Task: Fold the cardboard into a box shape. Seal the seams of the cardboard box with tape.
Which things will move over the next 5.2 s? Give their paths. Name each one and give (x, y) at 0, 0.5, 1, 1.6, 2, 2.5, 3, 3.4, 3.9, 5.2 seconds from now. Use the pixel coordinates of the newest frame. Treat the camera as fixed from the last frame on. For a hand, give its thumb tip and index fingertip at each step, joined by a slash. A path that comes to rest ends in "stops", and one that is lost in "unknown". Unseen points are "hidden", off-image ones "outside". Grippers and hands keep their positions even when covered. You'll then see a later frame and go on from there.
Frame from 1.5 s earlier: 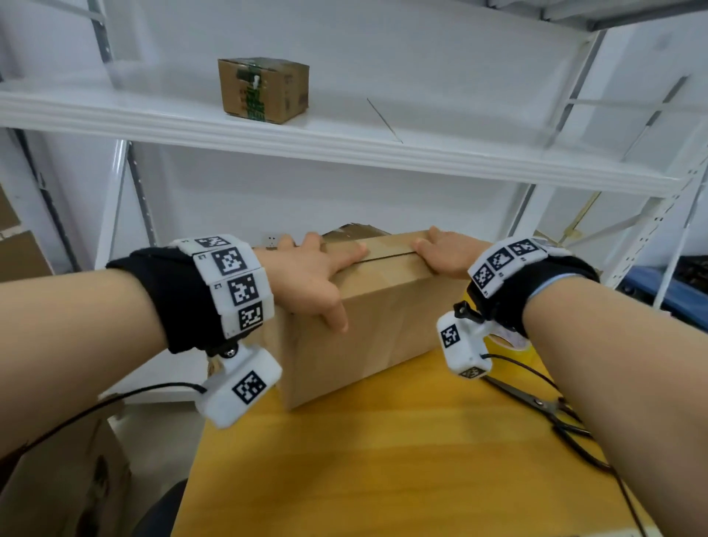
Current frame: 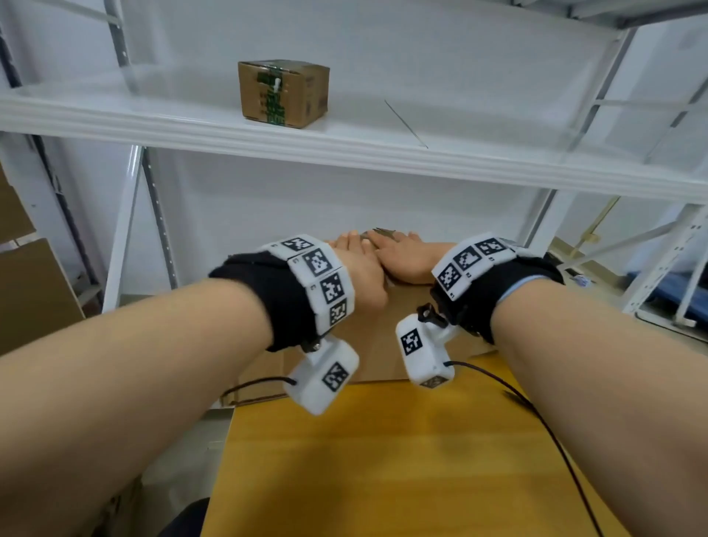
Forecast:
plain brown cardboard box: (376, 316) (400, 315) (400, 315) (369, 315) (363, 310) (361, 308) (358, 306) (358, 306) (357, 305) (348, 309)
yellow tape roll: hidden hidden (532, 341) (331, 207) (329, 186) (286, 178) (245, 178) (256, 189) (223, 174) (228, 203)
left hand: (378, 294)/(367, 235) (377, 304)/(389, 246) (377, 304)/(388, 247) (384, 303)/(370, 263) (344, 263)/(351, 244) (315, 212)/(312, 237) (321, 180)/(350, 162) (327, 179)/(332, 182) (294, 132)/(301, 137) (270, 233)/(269, 231)
right hand: (375, 257)/(369, 234) (515, 320)/(529, 327) (541, 341)/(536, 336) (351, 231)/(349, 215) (349, 223)/(353, 200) (323, 213)/(326, 195) (301, 234)/(312, 195) (304, 242)/(313, 205) (306, 230)/(339, 200) (336, 182)/(345, 190)

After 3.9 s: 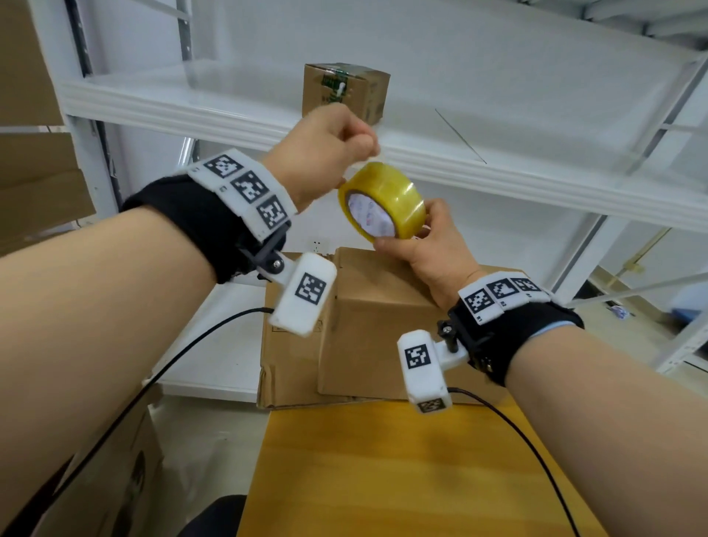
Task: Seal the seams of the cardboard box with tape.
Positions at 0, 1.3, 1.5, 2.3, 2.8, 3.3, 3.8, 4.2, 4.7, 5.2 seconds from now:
plain brown cardboard box: (409, 323) (397, 326) (399, 326) (401, 326) (399, 326) (400, 327) (401, 327) (398, 326) stops
yellow tape roll: (382, 204) (389, 213) (379, 220) (395, 223) (391, 224) (390, 223) (390, 223) (393, 217) (373, 218) (378, 218)
left hand: (369, 141)/(377, 147) (328, 241)/(327, 239) (325, 253)/(322, 250) (324, 272)/(324, 267) (325, 274)/(323, 273) (326, 277)/(323, 277) (318, 283)/(318, 278) (307, 269)/(309, 263) (300, 280)/(301, 276) (312, 290)/(310, 286)
right hand: (366, 241)/(400, 213) (400, 195)/(407, 203) (375, 226)/(399, 211) (393, 219)/(395, 211) (391, 216)/(395, 210) (393, 212)/(397, 209) (388, 209)/(395, 213) (401, 193)/(395, 234) (383, 224)/(380, 221) (400, 200)/(385, 210)

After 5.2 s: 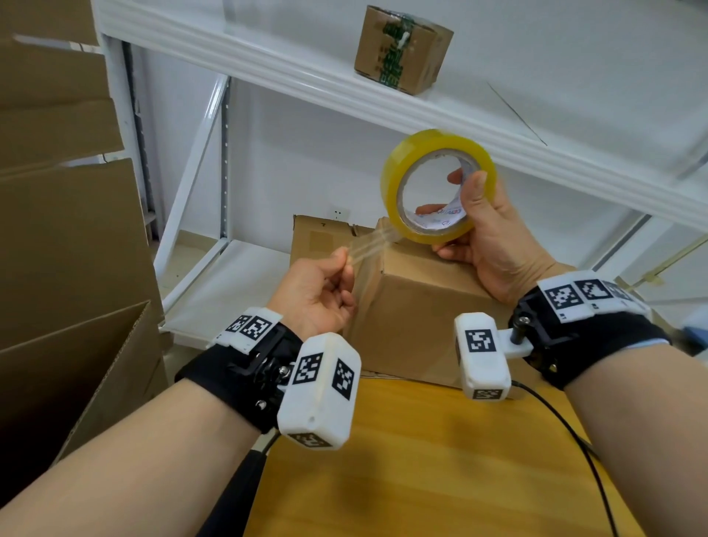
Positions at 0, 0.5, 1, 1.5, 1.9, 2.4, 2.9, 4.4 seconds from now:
plain brown cardboard box: (440, 308) (440, 309) (439, 310) (438, 312) (439, 312) (443, 314) (445, 309) (459, 309)
yellow tape roll: (438, 187) (439, 188) (440, 188) (440, 189) (440, 190) (440, 190) (443, 192) (450, 207)
left hand: (351, 258)/(350, 253) (363, 267)/(365, 267) (364, 266)/(360, 260) (364, 261)/(359, 257) (342, 303)/(338, 282) (426, 270)/(375, 230) (434, 269)/(415, 208) (412, 256)/(419, 219)
right hand: (475, 168)/(446, 179) (474, 168)/(447, 180) (471, 167)/(448, 180) (469, 167)/(447, 180) (470, 166)/(449, 181) (472, 168)/(451, 181) (473, 170)/(455, 180) (443, 219)/(455, 214)

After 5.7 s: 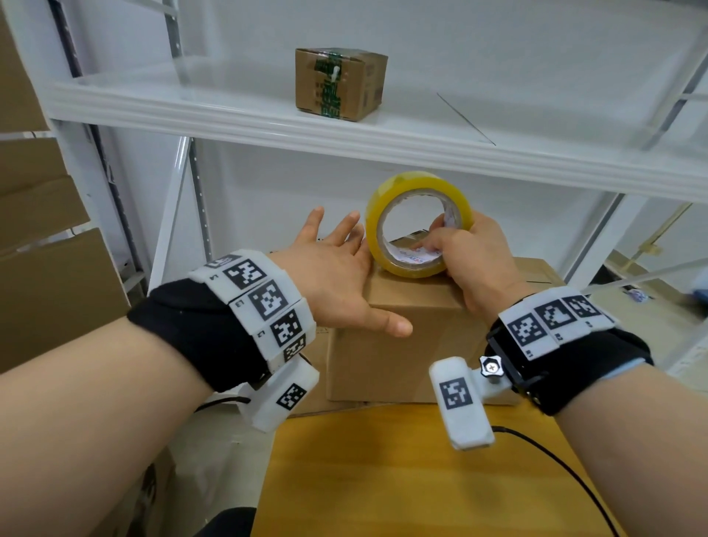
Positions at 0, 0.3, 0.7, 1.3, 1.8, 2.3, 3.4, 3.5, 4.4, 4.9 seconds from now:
plain brown cardboard box: (431, 327) (434, 327) (436, 327) (441, 327) (441, 328) (438, 327) (446, 329) (447, 328) (454, 327) (454, 327)
yellow tape roll: (418, 225) (417, 224) (415, 226) (440, 228) (432, 230) (431, 225) (452, 229) (451, 229) (470, 235) (479, 230)
left hand: (413, 323)/(389, 234) (412, 324)/(391, 235) (410, 323)/(390, 239) (414, 324)/(387, 235) (415, 325)/(395, 245) (413, 323)/(392, 243) (458, 329)/(404, 241) (458, 327)/(404, 240) (478, 327)/(425, 249) (469, 325)/(418, 236)
right hand: (425, 246)/(428, 240) (421, 233)/(422, 231) (422, 223)/(423, 232) (447, 225)/(446, 234) (427, 260)/(438, 237) (453, 220)/(445, 220) (467, 216)/(446, 234) (466, 214)/(447, 231) (469, 251)/(467, 222) (509, 224)/(504, 212)

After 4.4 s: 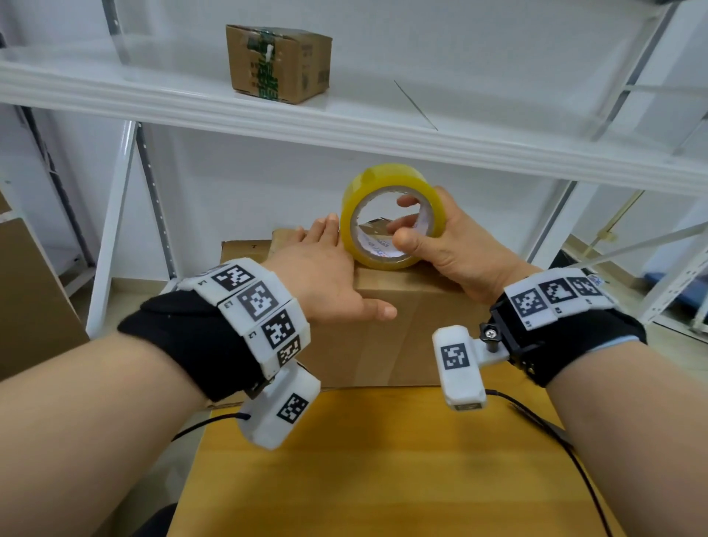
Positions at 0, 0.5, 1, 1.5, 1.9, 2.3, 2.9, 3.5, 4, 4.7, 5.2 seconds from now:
plain brown cardboard box: (384, 310) (383, 309) (384, 309) (385, 309) (384, 308) (387, 309) (386, 308) (385, 310) (387, 308) (385, 307) (357, 288)
yellow tape roll: (393, 217) (404, 212) (412, 212) (409, 214) (432, 217) (432, 216) (457, 221) (448, 222) (483, 227) (473, 225) (460, 202)
left hand: (399, 308)/(361, 234) (394, 307)/(351, 220) (392, 306)/(370, 229) (392, 305)/(370, 232) (391, 306)/(371, 225) (408, 317)/(388, 239) (407, 309)/(390, 228) (427, 314)/(406, 233) (428, 311)/(406, 228) (447, 310)/(424, 237) (426, 288)/(404, 214)
right hand: (384, 232)/(395, 205) (427, 205)/(431, 194) (438, 193)/(437, 186) (432, 193)/(432, 184) (452, 191)/(450, 181) (453, 195)/(444, 177) (469, 202)/(470, 191) (451, 231)/(459, 209) (497, 208)/(487, 213) (485, 225)/(482, 231) (468, 210)/(459, 223)

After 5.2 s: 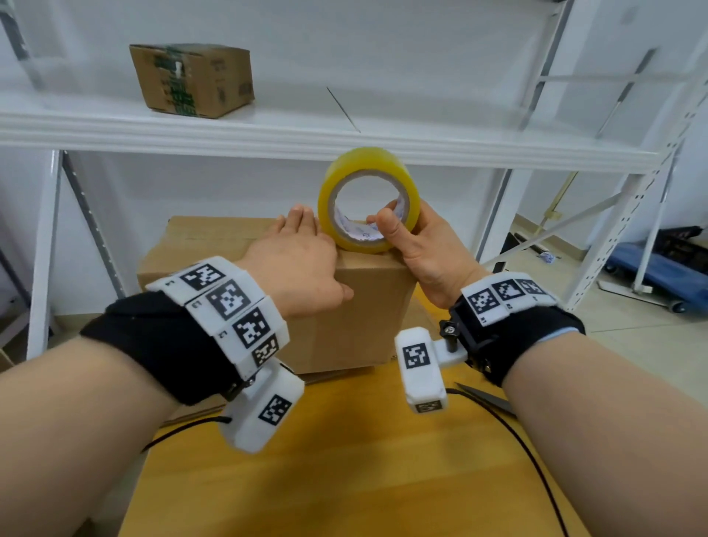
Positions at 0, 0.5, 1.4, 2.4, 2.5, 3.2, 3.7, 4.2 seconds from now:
plain brown cardboard box: (288, 293) (276, 311) stops
yellow tape roll: (368, 200) (341, 219) (373, 218) (387, 219) (388, 219) (381, 221) (408, 221) (413, 222)
left hand: (353, 285)/(327, 217) (336, 301)/(316, 240) (341, 304)/(315, 230) (359, 306)/(327, 229) (359, 307)/(328, 230) (367, 312)/(350, 236) (367, 312)/(346, 227) (370, 310)/(359, 231)
right hand: (370, 207)/(376, 219) (339, 256)/(354, 237) (378, 231)/(385, 223) (396, 224)/(394, 223) (398, 222)/(395, 219) (385, 244)/(378, 238) (417, 229)/(406, 230) (422, 229)/(411, 229)

